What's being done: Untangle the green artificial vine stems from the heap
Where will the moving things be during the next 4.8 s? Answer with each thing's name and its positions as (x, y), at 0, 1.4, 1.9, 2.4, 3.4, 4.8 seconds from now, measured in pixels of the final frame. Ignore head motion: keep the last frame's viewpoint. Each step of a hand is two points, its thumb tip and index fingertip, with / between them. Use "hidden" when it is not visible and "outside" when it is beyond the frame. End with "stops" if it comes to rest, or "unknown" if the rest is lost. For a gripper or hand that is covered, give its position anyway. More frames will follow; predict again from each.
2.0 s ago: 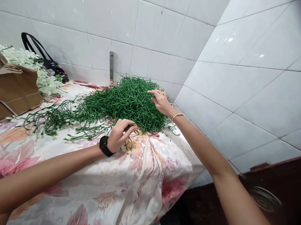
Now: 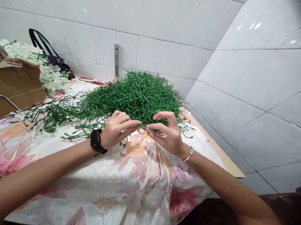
small tangle of green stems: (127, 135) (129, 141) (128, 142) (128, 144) (134, 149) (135, 149)
green plastic stem: (142, 128) (142, 131) (140, 131) (146, 132) (154, 126) hidden
left hand: (138, 128)/(140, 123) (140, 136)/(140, 132) (140, 134)/(139, 131) (140, 134)/(138, 135) (145, 134)/(136, 143) (144, 137)/(137, 144)
right hand: (151, 129)/(148, 128) (145, 136)/(140, 120) (145, 136)/(137, 122) (150, 129)/(144, 117) (157, 119)/(161, 114) unknown

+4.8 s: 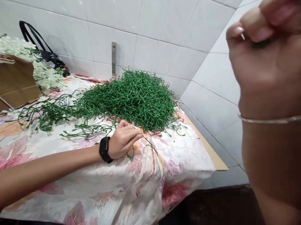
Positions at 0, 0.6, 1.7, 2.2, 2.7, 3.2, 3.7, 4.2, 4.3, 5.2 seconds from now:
small tangle of green stems: (131, 146) (130, 142) (133, 124) (135, 122) (135, 121) (135, 130) (137, 132) (135, 132) (135, 130) (133, 134)
left hand: (140, 135)/(133, 142) (138, 132)/(138, 133) (136, 127)/(135, 120) (135, 125)/(134, 114) (132, 122)/(133, 113) (134, 126)/(138, 120) (137, 130)/(137, 127) (135, 129)/(137, 122) (133, 126)/(136, 123) (134, 127)/(134, 126)

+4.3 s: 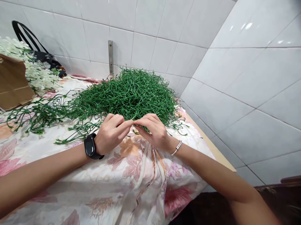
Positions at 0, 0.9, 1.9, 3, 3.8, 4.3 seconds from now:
small tangle of green stems: (133, 130) (130, 134) (128, 131) (131, 137) (130, 130) (128, 134)
green plastic stem: hidden hidden hidden (138, 129) (161, 87) (176, 61)
left hand: (130, 126)/(134, 122) (131, 126)/(131, 126) (132, 126)/(133, 125) (133, 134)/(135, 136) (130, 131)/(130, 136) (133, 132)/(135, 130)
right hand: (138, 128)/(135, 123) (137, 129)/(133, 126) (137, 127)/(133, 122) (141, 128)/(146, 120) unknown

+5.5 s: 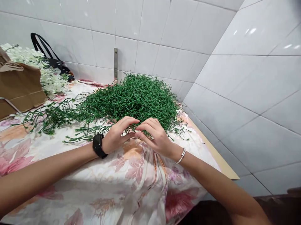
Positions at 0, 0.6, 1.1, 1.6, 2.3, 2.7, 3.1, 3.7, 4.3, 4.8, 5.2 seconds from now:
small tangle of green stems: (131, 131) (132, 133) (132, 137) (133, 131) (133, 135) (134, 136) (131, 140) (131, 143) (130, 145) (130, 136) (129, 125)
green plastic stem: hidden hidden hidden hidden hidden hidden hidden (143, 129) (220, 83) hidden hidden
left hand: (137, 132)/(140, 123) (137, 136)/(141, 129) (137, 139)/(136, 134) (136, 133)/(136, 130) (136, 132)/(136, 130) (136, 133)/(135, 132) (136, 135)/(136, 134) (136, 136)/(135, 140) (136, 134)/(139, 135) (132, 135)/(139, 127) (130, 127)/(132, 114)
right hand: (138, 135)/(138, 132) (141, 134)/(142, 135) (139, 138)/(141, 139) (142, 130)/(137, 129) (138, 133)/(135, 129) (140, 132)/(134, 121) (141, 133)/(136, 116) (143, 135)/(147, 124) (237, 70)/(232, 69) (164, 83)/(159, 70) (145, 124)/(142, 122)

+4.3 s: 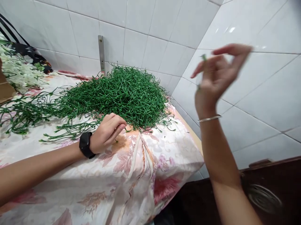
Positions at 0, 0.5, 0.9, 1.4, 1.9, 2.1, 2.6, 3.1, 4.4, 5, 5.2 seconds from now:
small tangle of green stems: (118, 137) (118, 129) (116, 118) (119, 125) (124, 123) (124, 124) (122, 123) (119, 125) (117, 129) (118, 126) (114, 126)
green plastic stem: hidden hidden hidden hidden hidden hidden hidden hidden (128, 117) (184, 66) hidden
left hand: (124, 126)/(127, 127) (119, 128)/(126, 119) (117, 119)/(118, 106) (118, 120)/(124, 113) (122, 122)/(128, 113) (124, 124)/(125, 117) (122, 121)/(124, 117) (122, 124)/(123, 123) (122, 123)/(122, 126) (125, 123)/(127, 123) (124, 121)/(127, 120)
right hand: (216, 58)/(212, 57) (151, 73)/(145, 59) (133, 116)/(129, 114) (123, 123)/(121, 116) (131, 117)/(128, 117) (130, 119)/(127, 120) (124, 124)/(125, 117) (128, 120)/(125, 121) (128, 118)/(134, 110) (189, 59)/(192, 52) (148, 76)/(148, 64)

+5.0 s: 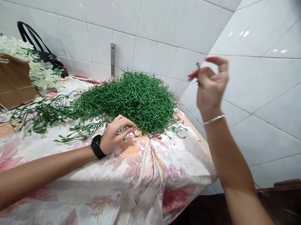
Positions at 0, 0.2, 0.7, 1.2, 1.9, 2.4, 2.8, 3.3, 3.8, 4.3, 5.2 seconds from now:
small tangle of green stems: (128, 132) (125, 131) (127, 129) (129, 129) (129, 132) (132, 131) (128, 134) (125, 133) (118, 127) (119, 127) (119, 131)
green plastic stem: hidden hidden hidden hidden hidden hidden hidden hidden hidden (128, 113) (141, 105)
left hand: (136, 129)/(137, 128) (134, 127)/(137, 125) (131, 125)/(134, 123) (132, 125)/(132, 127) (131, 127)/(131, 128) (134, 129)/(134, 131) (132, 128)/(132, 133) (129, 122)/(132, 126) (121, 115)/(125, 108) (126, 119)/(127, 111) (129, 121)/(131, 116)
right hand: (204, 67)/(208, 61) (159, 83)/(159, 71) (135, 126)/(136, 122) (140, 120)/(138, 123) (135, 129)/(130, 122) (135, 129)/(131, 124) (138, 125)/(132, 120) (213, 76)/(211, 72) (144, 88)/(144, 75) (134, 114)/(131, 114) (154, 96)/(150, 100)

